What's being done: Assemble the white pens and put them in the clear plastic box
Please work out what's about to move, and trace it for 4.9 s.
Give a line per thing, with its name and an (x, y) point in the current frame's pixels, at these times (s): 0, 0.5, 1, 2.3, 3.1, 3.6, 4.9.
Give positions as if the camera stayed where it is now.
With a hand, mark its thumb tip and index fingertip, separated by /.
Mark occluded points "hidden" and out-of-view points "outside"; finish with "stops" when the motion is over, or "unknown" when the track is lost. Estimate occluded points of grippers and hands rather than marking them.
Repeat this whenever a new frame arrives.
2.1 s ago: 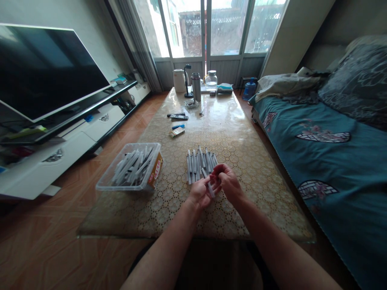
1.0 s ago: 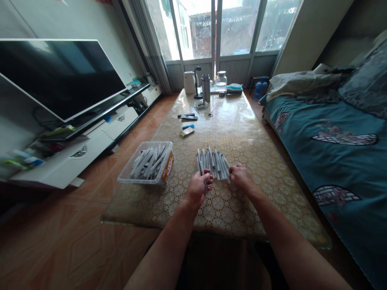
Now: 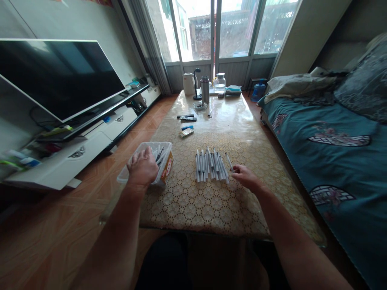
white pen: (230, 163) (228, 171) (223, 170) (213, 174) (210, 174) (210, 176) (204, 165)
left hand: (156, 158)/(151, 147) (217, 182)/(227, 165) (219, 173)/(221, 174) (210, 164)/(211, 169) (209, 164)/(208, 169) (214, 168)/(215, 171) (209, 163)/(207, 166)
right hand: (233, 176)/(229, 173) (226, 172)/(225, 172) (228, 166)/(228, 176) (209, 173)/(208, 177) (207, 174)/(208, 178) (220, 168)/(219, 169) (218, 169)/(221, 179)

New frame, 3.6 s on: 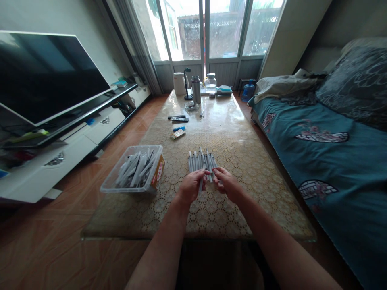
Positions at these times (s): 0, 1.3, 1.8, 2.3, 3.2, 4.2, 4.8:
white pen: (203, 180) (196, 169) (196, 169) (196, 169) (197, 169) (186, 173) (202, 178)
left hand: (207, 171)/(208, 174) (202, 165)/(200, 168) (201, 165)/(199, 168) (200, 165)/(198, 168) (201, 165)/(199, 169) (183, 167)/(182, 164) (203, 170)/(204, 174)
right hand: (213, 170)/(212, 171) (211, 171)/(215, 181) (210, 173)/(213, 179) (209, 173)/(212, 176) (212, 170)/(210, 177) (211, 190)/(215, 190) (206, 181)/(208, 182)

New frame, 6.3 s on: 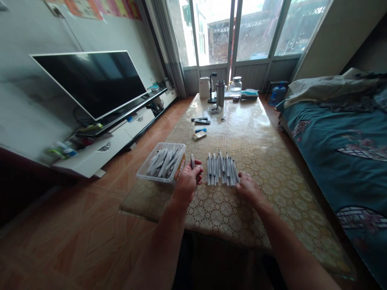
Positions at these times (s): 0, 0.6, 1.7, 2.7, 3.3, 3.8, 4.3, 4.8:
white pen: (193, 164) (158, 154) hidden hidden hidden hidden hidden hidden
white pen: (235, 170) (241, 173) (228, 178) (220, 184) (218, 170) (215, 170) stops
left hand: (201, 167)/(199, 164) (163, 158)/(163, 151) (228, 167)/(231, 174) (227, 180)/(228, 177) (220, 167)/(221, 170) (216, 166)/(217, 170) stops
right hand: (239, 184)/(237, 178) (244, 187)/(244, 185) (228, 179)/(225, 175) (236, 171)/(236, 180) (232, 173)/(236, 180) (228, 175)/(231, 181) (227, 176)/(229, 177) (230, 172)/(228, 180)

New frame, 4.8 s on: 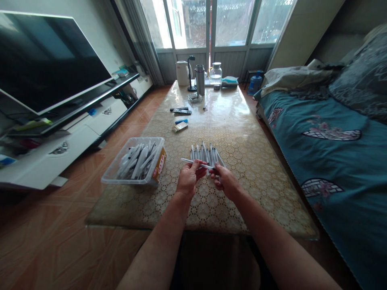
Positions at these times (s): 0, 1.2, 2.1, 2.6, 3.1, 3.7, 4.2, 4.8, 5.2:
white pen: (198, 164) (190, 165) (204, 177) (206, 177) (132, 145) hidden hidden hidden hidden
white pen: hidden hidden hidden hidden hidden hidden (224, 157) (234, 161) (234, 161)
left hand: (199, 159)/(200, 163) (189, 160)/(189, 159) (205, 169)/(206, 168) (207, 170)/(208, 168) (135, 151)/(137, 148) (139, 155)/(136, 149) (212, 170)/(211, 164) (210, 163)/(214, 169) (211, 164)/(212, 170)
right hand: (214, 164)/(213, 172) (213, 181)/(214, 181) (226, 155)/(219, 164) (230, 156)/(215, 160) (221, 165)/(220, 163) (226, 169)/(223, 166) (229, 170)/(227, 170) (210, 173)/(209, 174) (208, 172)/(211, 178)

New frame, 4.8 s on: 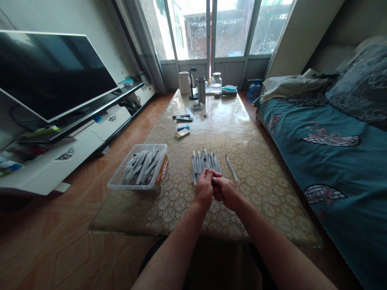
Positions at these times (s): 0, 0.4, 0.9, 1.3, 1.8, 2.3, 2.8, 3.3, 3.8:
white pen: (213, 182) (212, 181) (211, 181) (209, 179) (209, 187) (205, 169) stops
left hand: (212, 169)/(216, 175) (212, 169)/(214, 175) (210, 168)/(211, 173) (208, 165)/(209, 171) (219, 178)/(217, 175) (209, 167)/(209, 169) (206, 166)/(207, 169) stops
right hand: (211, 178)/(210, 179) (209, 177)/(212, 183) (210, 180)/(216, 183) (211, 182)/(207, 185) (222, 171)/(224, 175) (222, 170)/(221, 179) (217, 173)/(218, 176) (219, 171)/(219, 179) (217, 172)/(219, 181)

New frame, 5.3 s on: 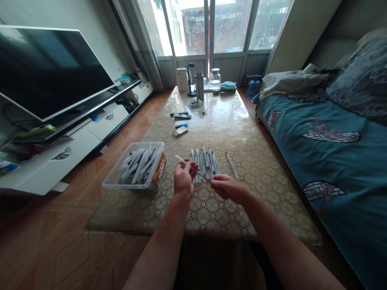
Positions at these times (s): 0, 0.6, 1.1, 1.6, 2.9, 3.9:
white pen: (189, 166) (201, 174) (207, 173) (201, 181) hidden hidden
white pen: (232, 166) (232, 166) (232, 166) (232, 166) (222, 166) (222, 167)
left hand: (190, 163)/(188, 161) (204, 167)/(204, 169) (214, 175)/(216, 174) (203, 171)/(205, 171) (138, 159)/(141, 155) (149, 159)/(142, 152)
right hand: (211, 183)/(215, 187) (208, 176)/(209, 179) (213, 179)/(209, 177) (227, 171)/(223, 167) (228, 176)/(223, 174) (226, 178)/(221, 175)

